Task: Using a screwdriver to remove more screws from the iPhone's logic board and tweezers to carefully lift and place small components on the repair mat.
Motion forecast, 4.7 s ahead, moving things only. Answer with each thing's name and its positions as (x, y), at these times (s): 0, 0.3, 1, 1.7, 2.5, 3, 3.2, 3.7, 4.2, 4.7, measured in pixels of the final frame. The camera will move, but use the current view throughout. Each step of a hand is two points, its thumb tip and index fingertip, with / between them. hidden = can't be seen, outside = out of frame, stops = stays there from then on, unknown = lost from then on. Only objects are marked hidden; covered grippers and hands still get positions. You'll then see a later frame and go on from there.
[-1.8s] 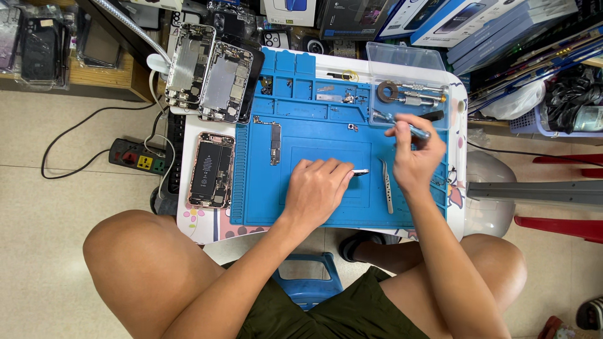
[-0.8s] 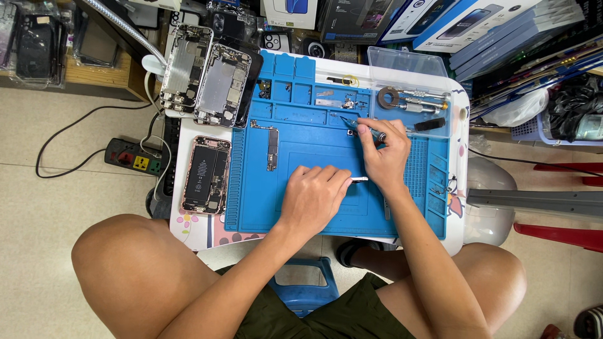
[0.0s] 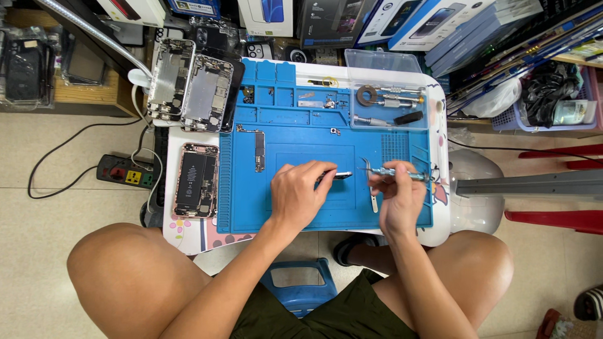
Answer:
blue and silver precision screwdriver: (396, 173) (375, 172) (374, 173) (376, 173) (376, 173) (376, 172) (378, 170) (379, 173) (357, 177) (355, 175)
left hand: (333, 170)/(336, 169) (332, 172)/(337, 166) (334, 171)/(339, 168) (336, 172)/(339, 171) (335, 172)/(338, 171) (323, 189)/(332, 170) (317, 185)/(327, 172) (320, 183)/(326, 171) (318, 177)/(325, 173) (317, 178)/(323, 173)
right hand: (402, 166)/(386, 169) (370, 164)/(364, 168) (363, 164)/(359, 168) (365, 165)/(361, 170) (364, 165)/(361, 170) (379, 162)/(363, 168) (390, 161)/(369, 166) (389, 162)/(374, 170) (346, 168)/(351, 178) (341, 166)/(346, 175)

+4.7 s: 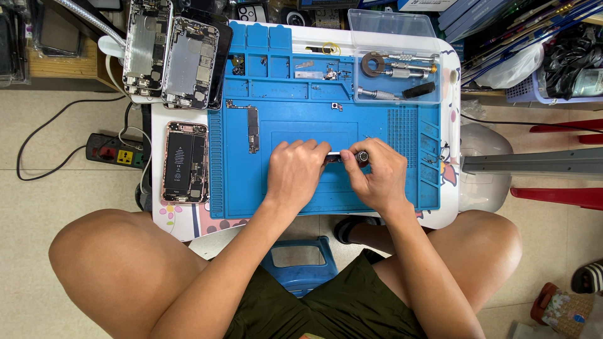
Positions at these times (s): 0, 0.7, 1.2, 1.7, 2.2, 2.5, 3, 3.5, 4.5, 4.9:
blue and silver precision screwdriver: (358, 157) (356, 158) (343, 156) (337, 155) hidden hidden hidden hidden hidden hidden
right hand: (343, 147)/(348, 158) (342, 149)/(346, 158) (338, 149)/(338, 147) (334, 144)/(332, 143) (336, 137)/(330, 135) (331, 136)/(326, 132) (335, 139)/(330, 135) (336, 136)/(333, 133) (332, 141)/(332, 137) (334, 141)/(334, 138)

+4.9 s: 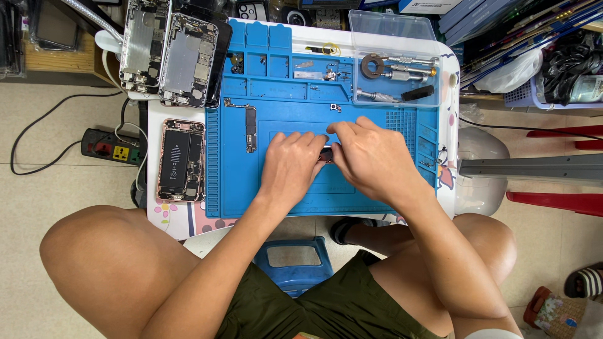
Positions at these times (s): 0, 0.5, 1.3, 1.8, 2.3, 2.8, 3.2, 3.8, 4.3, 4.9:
blue and silver precision screwdriver: hidden hidden hidden (361, 152) (350, 148) (348, 150) (347, 147) (347, 146) (345, 149) (348, 153)
left hand: (318, 162)/(322, 144) (312, 159)/(321, 145) (306, 153)/(320, 145) stops
right hand: (335, 141)/(335, 138) (336, 142)/(339, 144) (336, 144)/(338, 144) (346, 149)/(348, 138) (334, 146)/(338, 150) (332, 147)/(337, 153) (331, 146)/(337, 151) (335, 142)/(340, 151) (330, 146)/(337, 152) (331, 149)/(338, 156)

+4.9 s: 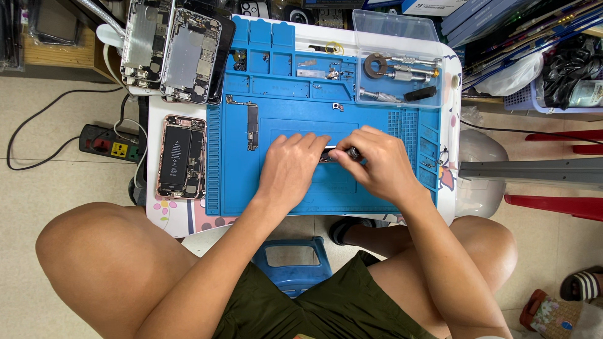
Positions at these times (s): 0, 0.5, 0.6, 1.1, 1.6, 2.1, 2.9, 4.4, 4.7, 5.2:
opened iPhone with white-edged screen: (310, 154) (309, 155) (309, 154) (308, 154) (306, 155) (307, 157) (311, 170) (319, 162) stops
blue and silver precision screwdriver: (350, 153) (349, 150) (349, 151) (342, 140) (334, 139) (335, 146) (337, 163) (361, 96) (352, 95) (349, 93)
left hand: (310, 148)/(321, 146) (309, 150)/(324, 145) (310, 149)/(324, 145) (308, 142)/(313, 140) (314, 162)/(313, 144) (334, 192)/(328, 167) (333, 190)/(327, 163) (330, 182)/(326, 167) stops
right hand: (333, 148)/(340, 155) (332, 147)/(338, 153) (332, 147)/(337, 154) (325, 130)/(337, 146) (319, 132)/(332, 145) (318, 141)/(335, 153) (320, 160)/(332, 161) (354, 91)/(356, 86) (348, 92)/(349, 87) (346, 94)/(349, 88)

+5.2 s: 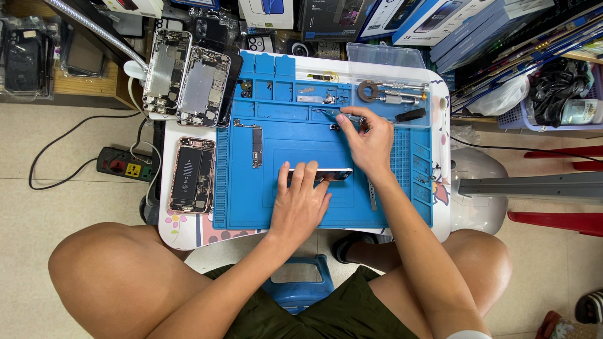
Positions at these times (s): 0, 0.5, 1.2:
blue and silver precision screwdriver: (343, 116) (390, 126) (389, 183)
left hand: (329, 195)/(324, 184) (324, 191)/(325, 184) (323, 180)/(323, 180)
right hand: (341, 116)/(343, 111) (396, 118)/(387, 124) (386, 175)/(376, 178)

